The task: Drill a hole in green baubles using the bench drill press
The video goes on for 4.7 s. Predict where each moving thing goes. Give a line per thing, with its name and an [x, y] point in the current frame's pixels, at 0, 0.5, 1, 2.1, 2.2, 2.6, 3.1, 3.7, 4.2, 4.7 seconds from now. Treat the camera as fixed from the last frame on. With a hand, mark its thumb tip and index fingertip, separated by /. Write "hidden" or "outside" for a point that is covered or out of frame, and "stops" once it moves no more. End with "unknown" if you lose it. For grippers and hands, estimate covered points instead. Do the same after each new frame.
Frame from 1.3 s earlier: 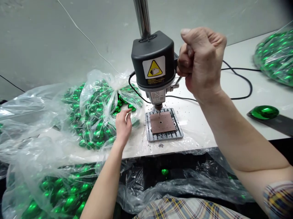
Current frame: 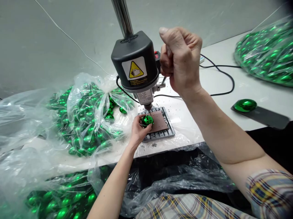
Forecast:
drill press feed lever with red knob: [165, 77] [166, 77] [167, 76] [167, 78] [167, 78] [168, 78] [166, 79] [166, 84] [167, 89] [166, 94]
shiny green bauble: [147, 120] [147, 122] [147, 118] [153, 119] stops
left hand: [150, 124]/[146, 116] [147, 124]/[146, 116] [150, 119]/[145, 115] [157, 122]/[149, 115] [157, 121]/[150, 115] [156, 121]/[151, 113] [157, 121]/[150, 116] stops
right hand: [161, 3]/[173, 56] outside/[174, 57] outside/[175, 57] [169, 2]/[175, 57] [166, 5]/[176, 58] [163, 12]/[177, 58] [155, 26]/[176, 61] [167, 40]/[176, 81] [169, 84]/[183, 101] [168, 101]/[181, 114]

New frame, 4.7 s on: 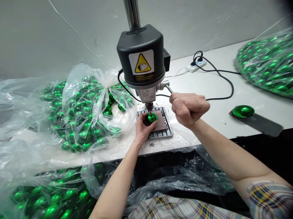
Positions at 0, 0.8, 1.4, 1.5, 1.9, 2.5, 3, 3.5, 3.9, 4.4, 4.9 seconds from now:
drill press feed lever with red knob: [171, 92] [168, 73] [169, 71] [170, 71] [172, 71] [174, 70] [175, 81] [174, 88] [173, 77] [170, 72] [170, 72]
shiny green bauble: [152, 118] [155, 170] hidden hidden hidden hidden hidden hidden hidden hidden hidden
shiny green bauble: [121, 108] [121, 108] [114, 105] [116, 108] [142, 117] [153, 117] [153, 117] [154, 117] [154, 117] [153, 174] hidden
left hand: [157, 121]/[149, 115] [152, 154]/[149, 143] [120, 105]/[114, 102] [116, 106]/[114, 105] [142, 116]/[139, 111] [156, 121]/[149, 113] [157, 120]/[150, 113] [157, 120]/[151, 113] [156, 121]/[149, 114] [121, 116]/[121, 114] [115, 107]/[112, 101]
right hand: [173, 99]/[185, 114] [170, 26]/[180, 48] [170, 25]/[181, 48] [171, 24]/[181, 48] outside/[182, 45] outside/[183, 46] [176, 54]/[185, 88] [175, 93]/[186, 109] [171, 40]/[183, 72] [170, 24]/[180, 48] [171, 22]/[181, 47]

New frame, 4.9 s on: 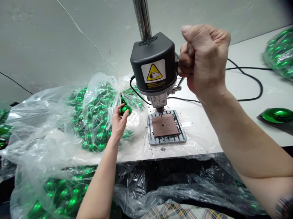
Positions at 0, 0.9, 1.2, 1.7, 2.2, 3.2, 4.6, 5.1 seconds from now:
drill press feed lever with red knob: [183, 78] [185, 78] [186, 78] [186, 78] [185, 78] [186, 91] [182, 75] [181, 74]
shiny green bauble: [126, 110] [154, 123] [156, 119] [161, 119] [166, 121] [165, 122] [161, 166] hidden
left hand: [127, 111]/[124, 105] [153, 122]/[147, 118] [159, 121]/[150, 116] [164, 121]/[156, 114] [168, 125]/[161, 118] [168, 124]/[160, 118] [124, 112]/[125, 110] [128, 107]/[125, 103]
right hand: [183, 30]/[194, 54] [181, 24]/[195, 54] outside/[196, 54] [184, 16]/[198, 52] [183, 22]/[198, 53] [189, 89]/[203, 108] [178, 36]/[191, 46] [180, 35]/[191, 45]

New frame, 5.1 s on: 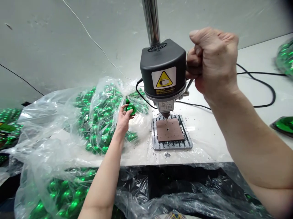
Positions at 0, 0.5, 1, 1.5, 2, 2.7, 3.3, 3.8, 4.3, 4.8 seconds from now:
drill press feed lever with red knob: [191, 80] [193, 80] [194, 80] [194, 81] [197, 90] [198, 100] [197, 104] [195, 86] stops
shiny green bauble: [130, 109] [162, 131] [171, 127] [173, 127] [174, 126] [174, 127] [174, 127] [179, 175] hidden hidden
left hand: [133, 110]/[130, 105] [161, 130]/[153, 122] [170, 131]/[165, 120] [173, 130]/[166, 119] [174, 129]/[166, 119] [174, 130]/[166, 119] [174, 129]/[166, 119] [179, 178]/[177, 162] [136, 121]/[136, 118] unknown
right hand: [191, 41]/[204, 52] [193, 32]/[205, 50] [193, 31]/[208, 50] [193, 28]/[207, 51] [198, 49]/[214, 80] [202, 104]/[213, 120] [197, 114]/[212, 129] [198, 41]/[209, 65] [200, 41]/[213, 69] [200, 40]/[213, 70]

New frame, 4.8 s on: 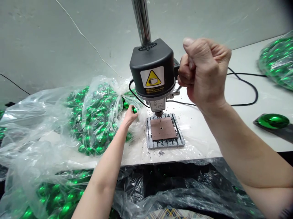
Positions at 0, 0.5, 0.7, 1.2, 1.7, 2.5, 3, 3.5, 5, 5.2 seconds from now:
drill press feed lever with red knob: [181, 86] [181, 87] [183, 88] [184, 88] [185, 89] [184, 91] [185, 97] [184, 98] [180, 85] [182, 83]
shiny green bauble: hidden [141, 125] [149, 128] [154, 122] [160, 122] [162, 124] [163, 124] [162, 124] hidden hidden
right hand: [185, 42]/[197, 71] [181, 38]/[196, 70] [181, 38]/[196, 68] [186, 23]/[198, 69] [212, 6]/[197, 68] [208, 36]/[197, 81] [188, 93]/[202, 112] [185, 108]/[199, 123] [189, 27]/[196, 67] [189, 30]/[194, 65]

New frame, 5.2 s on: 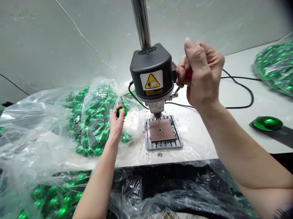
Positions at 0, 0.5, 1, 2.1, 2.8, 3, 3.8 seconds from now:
drill press feed lever with red knob: [179, 86] [179, 82] [180, 83] [181, 83] [182, 90] [182, 96] [181, 101]
shiny green bauble: [122, 111] [146, 128] [153, 126] [157, 127] [161, 126] stops
left hand: [125, 109]/[124, 106] [141, 123]/[146, 122] [157, 129]/[150, 121] [162, 131]/[157, 121] [166, 131]/[159, 120] stops
right hand: [186, 38]/[191, 70] [187, 30]/[180, 59] [191, 30]/[181, 59] [195, 29]/[182, 58] [198, 22]/[191, 75] [194, 58]/[192, 93] [185, 105]/[200, 121]

